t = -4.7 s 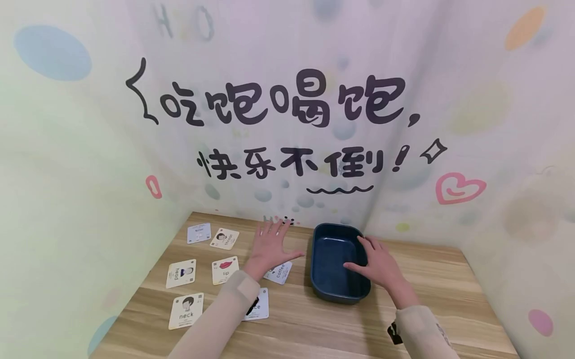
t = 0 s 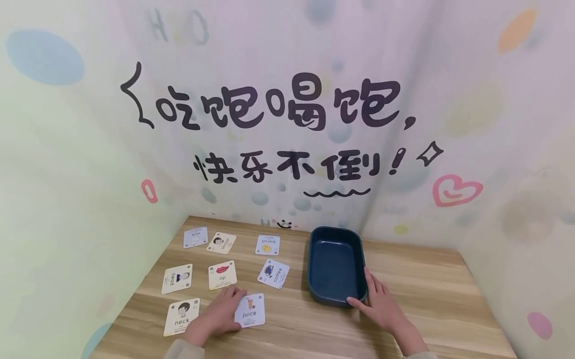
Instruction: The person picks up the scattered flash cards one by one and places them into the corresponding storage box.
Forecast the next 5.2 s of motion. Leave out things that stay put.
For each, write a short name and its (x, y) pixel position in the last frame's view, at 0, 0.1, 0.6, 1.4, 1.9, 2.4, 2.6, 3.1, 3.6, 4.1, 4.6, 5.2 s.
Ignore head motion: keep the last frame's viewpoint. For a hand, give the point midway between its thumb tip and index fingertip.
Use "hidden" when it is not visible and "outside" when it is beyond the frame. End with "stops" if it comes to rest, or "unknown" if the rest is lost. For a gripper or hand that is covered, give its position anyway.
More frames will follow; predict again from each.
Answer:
juice flash card: (250, 310) (250, 310) (248, 311) (250, 309) (251, 309) (255, 306) (256, 307) (254, 304) (263, 293) (277, 284) (293, 274) (315, 274)
left hand: (243, 309) (242, 311) (240, 314) (240, 312) (245, 309) (248, 312) (249, 307) (242, 299) (250, 290) (264, 280) (281, 270) (303, 268)

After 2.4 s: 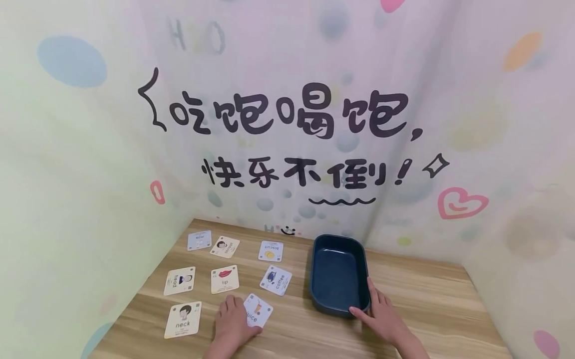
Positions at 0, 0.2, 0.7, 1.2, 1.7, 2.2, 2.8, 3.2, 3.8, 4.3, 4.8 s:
juice flash card: (257, 311) (258, 312) (256, 309) (265, 298) (280, 289) (297, 280) (318, 280) (322, 283) (325, 290) (334, 296) (334, 296)
left hand: (250, 317) (250, 312) (244, 304) (252, 294) (267, 285) (284, 275) (307, 274) (313, 275) (313, 276) (312, 277) (301, 278)

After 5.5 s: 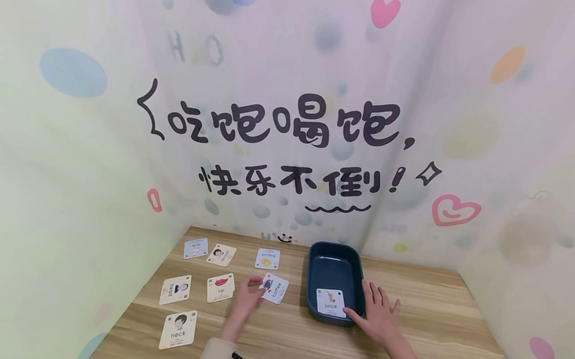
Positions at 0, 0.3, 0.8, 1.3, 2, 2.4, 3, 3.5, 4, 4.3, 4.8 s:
lip flash card: (220, 287) (220, 287) (220, 287) (223, 286) (223, 288) (229, 281) (255, 270) (272, 271) (288, 274) (294, 275) (304, 280)
left hand: (263, 284) (247, 283) (234, 279) (221, 287) (217, 289) (222, 283) (249, 271) (266, 272) (281, 276) (289, 278) (299, 282)

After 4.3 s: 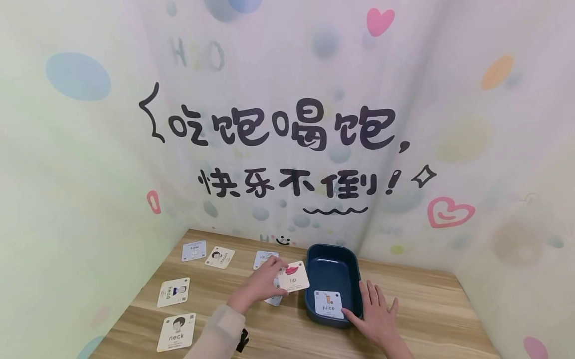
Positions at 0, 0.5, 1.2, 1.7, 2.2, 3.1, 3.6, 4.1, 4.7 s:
lip flash card: (293, 276) (303, 281) (314, 291) (324, 299) (330, 299) stops
neck flash card: (176, 332) (176, 332) (176, 332) (176, 332) (176, 332) (176, 332) (176, 332) (184, 330) (193, 324)
left hand: (288, 279) (297, 283) (308, 294) (317, 299) (305, 296) (232, 307) (189, 319) (173, 333) (182, 328)

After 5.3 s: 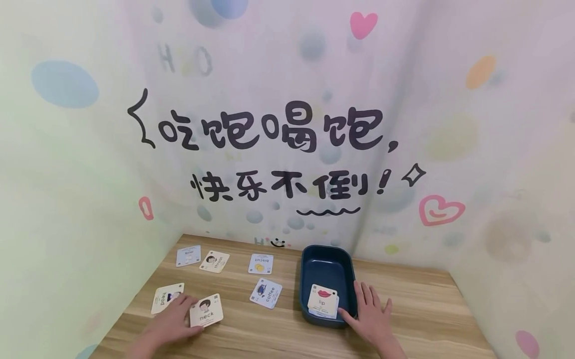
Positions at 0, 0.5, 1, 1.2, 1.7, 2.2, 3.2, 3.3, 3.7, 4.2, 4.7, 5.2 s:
neck flash card: (206, 311) (225, 305) (250, 298) (260, 295) (282, 290) (298, 290) (311, 298) (314, 300) stops
left hand: (202, 316) (220, 308) (245, 300) (255, 297) (276, 291) (293, 291) (306, 294) (306, 294) (298, 292) (282, 289) (270, 290) (260, 293)

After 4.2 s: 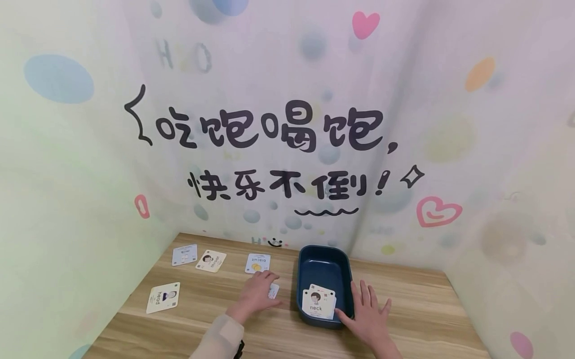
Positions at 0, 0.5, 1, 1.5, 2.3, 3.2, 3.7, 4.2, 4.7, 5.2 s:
coffee flash card: (270, 291) (270, 291) (264, 292) (264, 291) (264, 294) (266, 288) (274, 280) (277, 274) (293, 282) (302, 295)
left hand: (280, 289) (268, 290) (257, 293) (259, 293) (259, 292) (261, 283) (267, 275) (270, 267) (287, 275) (290, 281)

